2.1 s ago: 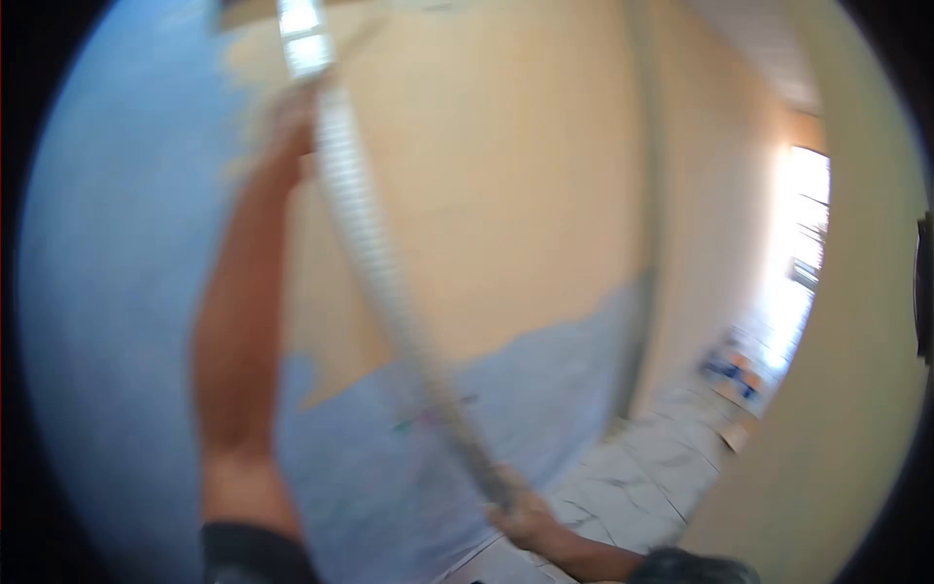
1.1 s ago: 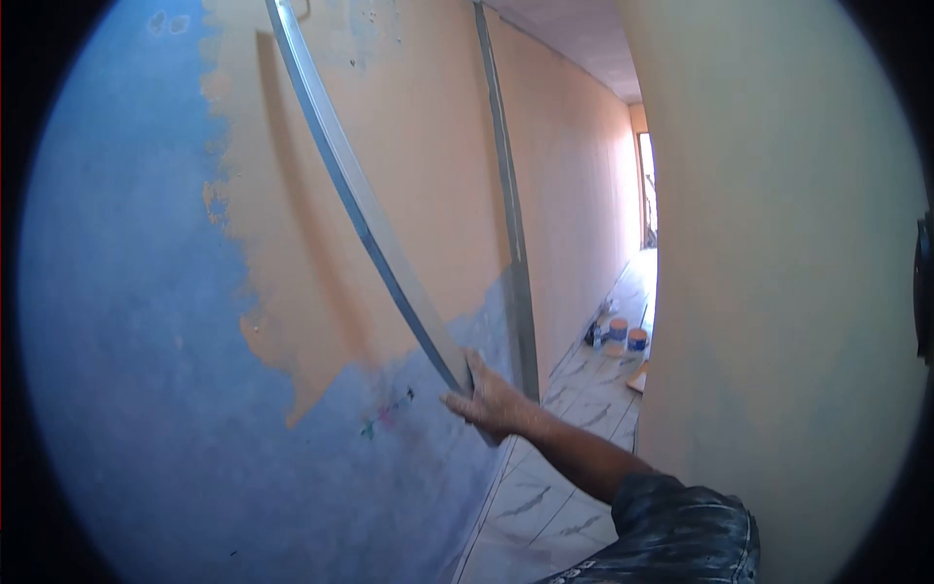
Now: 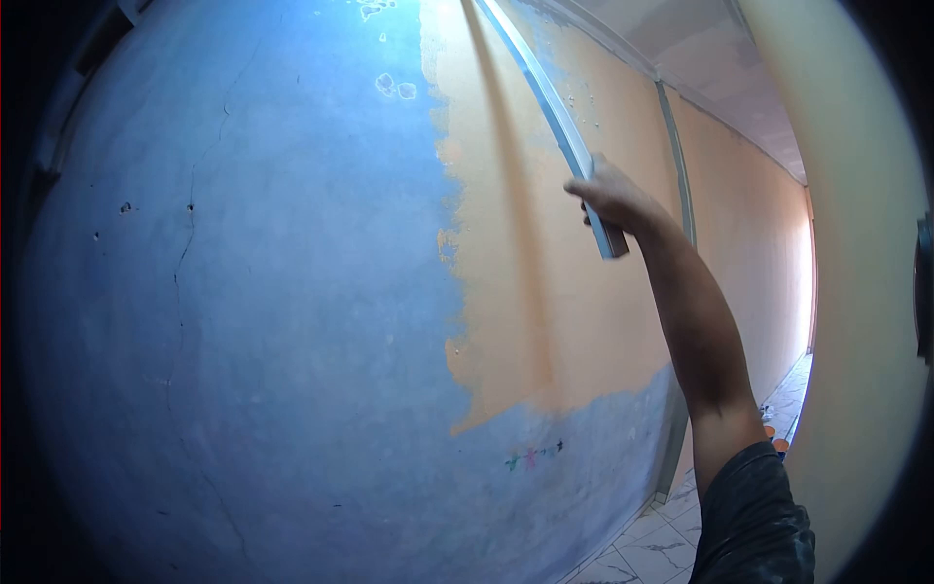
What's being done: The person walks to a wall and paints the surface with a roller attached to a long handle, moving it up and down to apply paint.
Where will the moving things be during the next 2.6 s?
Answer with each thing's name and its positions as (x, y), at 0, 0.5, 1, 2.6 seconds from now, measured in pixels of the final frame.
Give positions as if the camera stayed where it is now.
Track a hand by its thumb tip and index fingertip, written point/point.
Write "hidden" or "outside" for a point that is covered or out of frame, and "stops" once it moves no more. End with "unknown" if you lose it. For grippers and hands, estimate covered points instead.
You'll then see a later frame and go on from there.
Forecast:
paint roller with long metal handle: hidden hidden (523, 109) (488, 380)

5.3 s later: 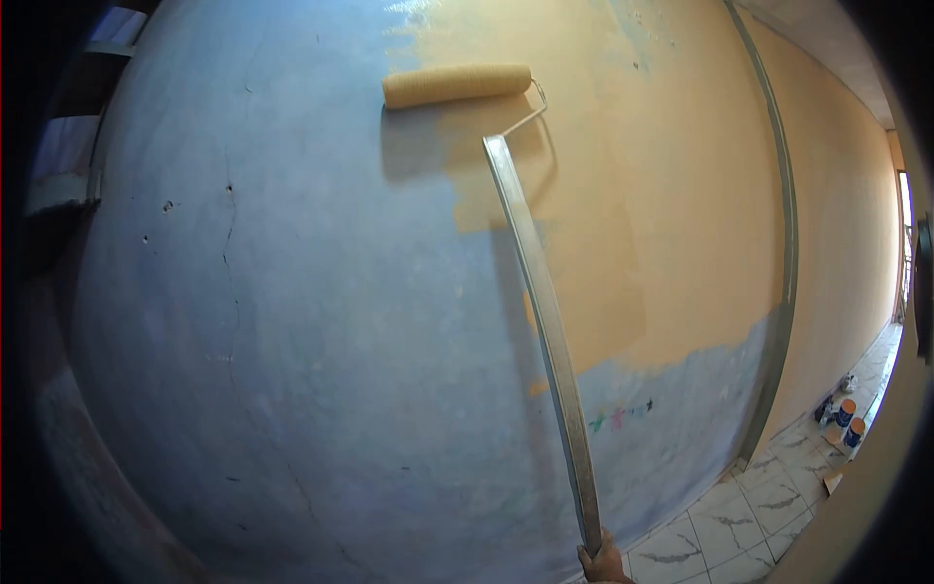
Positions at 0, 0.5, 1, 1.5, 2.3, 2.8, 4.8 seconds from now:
paint roller with long metal handle: hidden (531, 391) (532, 435) (524, 343) (532, 172) (503, 57) hidden

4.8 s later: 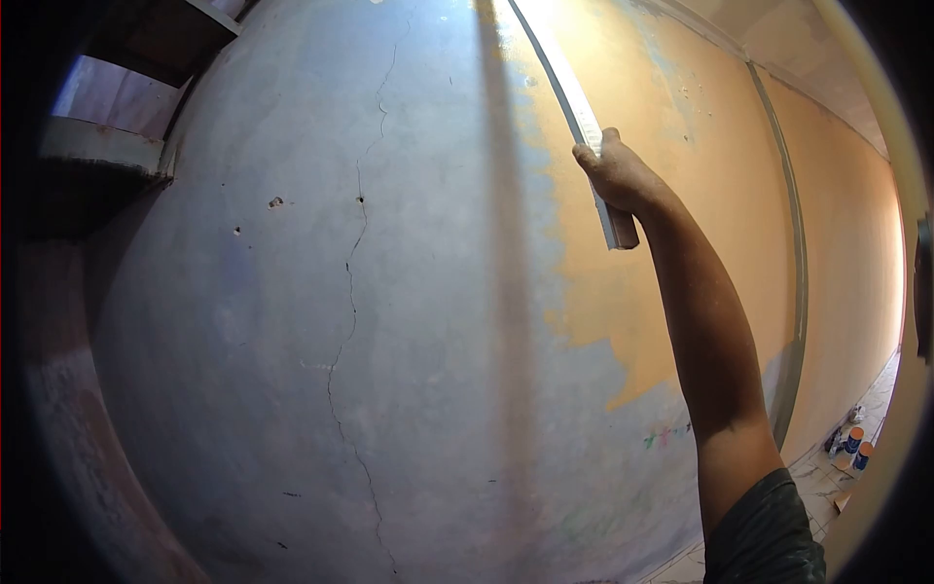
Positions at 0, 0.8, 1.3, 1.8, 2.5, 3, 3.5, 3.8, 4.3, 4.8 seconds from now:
paint roller with long metal handle: hidden hidden hidden hidden (558, 376) (553, 453) (549, 513) (552, 439) (554, 418) (554, 527)

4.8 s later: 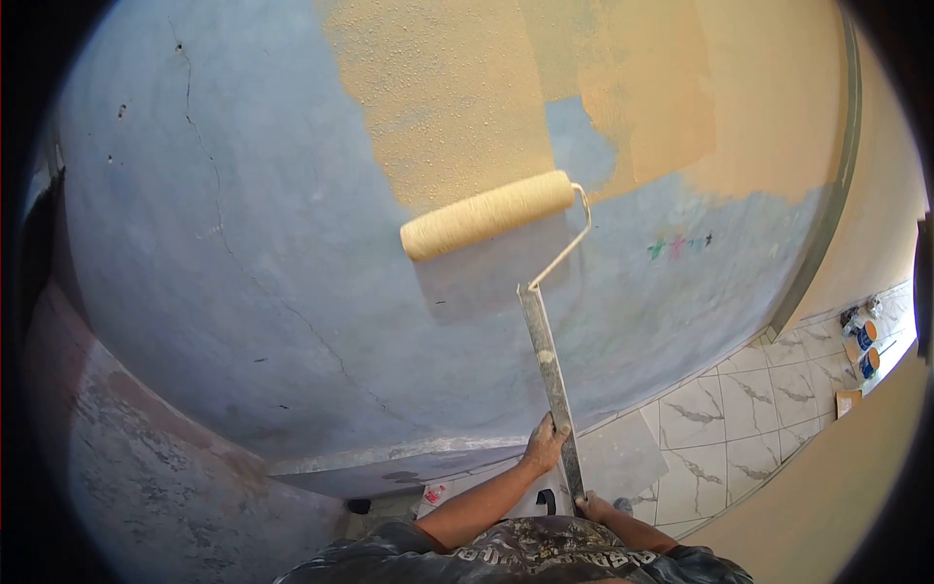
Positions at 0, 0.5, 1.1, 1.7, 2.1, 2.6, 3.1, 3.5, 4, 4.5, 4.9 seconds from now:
paint roller with long metal handle: (543, 343) (521, 239) (502, 174) (530, 316) (577, 342) (581, 320) (571, 227) (586, 318) (566, 180) (580, 4) outside
left hand: (567, 421)/(563, 416) (554, 355)/(549, 351) (540, 298)/(540, 299) (566, 413)/(560, 405) (614, 425)/(605, 415) (629, 401)/(617, 392) (624, 337)/(607, 334) (620, 403)/(608, 398) (622, 310)/(608, 311) (633, 64)/(618, 79) outside
right hand: (574, 502)/(585, 496) (571, 464)/(583, 459) (561, 441)/(572, 437) (573, 496)/(584, 492) (611, 498)/(620, 495) (629, 481)/(636, 479) (618, 444)/(625, 439) (613, 485)/(621, 481) (605, 443)/(608, 429) (645, 397)/(645, 387) (665, 393)/(685, 359)

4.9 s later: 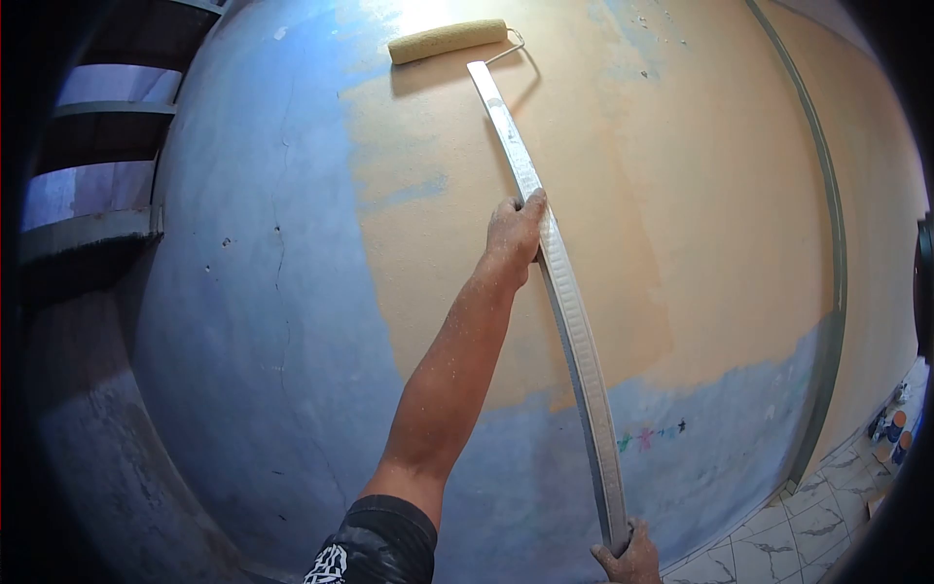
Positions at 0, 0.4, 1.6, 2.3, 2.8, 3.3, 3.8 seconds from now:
paint roller with long metal handle: (540, 212) (542, 198) (465, 165) hidden hidden (368, 96) (430, 211)
left hand: (537, 195)/(535, 211) (532, 161)/(526, 180) (423, 583)/outside unknown
right hand: (597, 550)/(625, 526) (610, 512)/(643, 479) (516, 391)/(544, 355) unknown

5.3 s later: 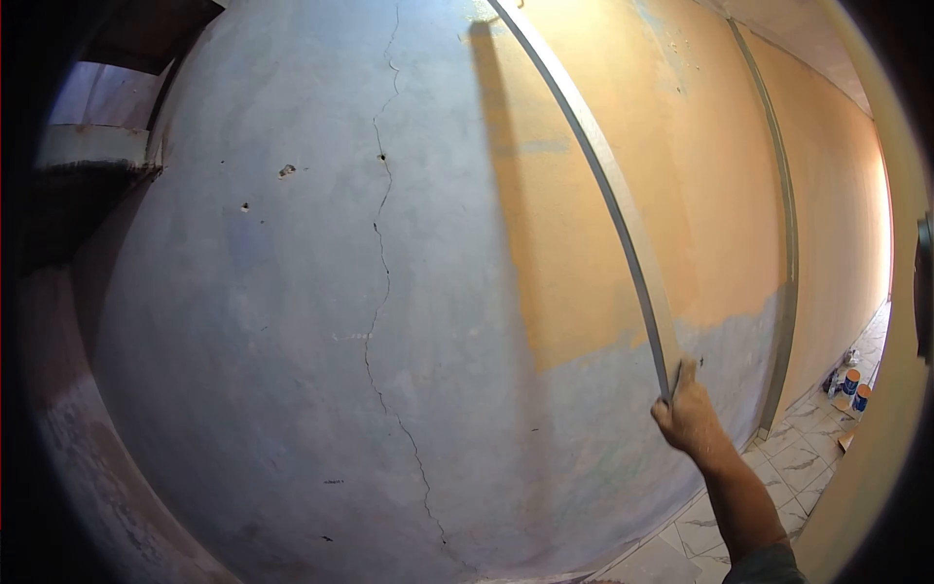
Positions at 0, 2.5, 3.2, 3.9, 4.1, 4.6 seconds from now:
paint roller with long metal handle: (595, 146) hidden hidden (537, 233) (534, 258) (538, 322)

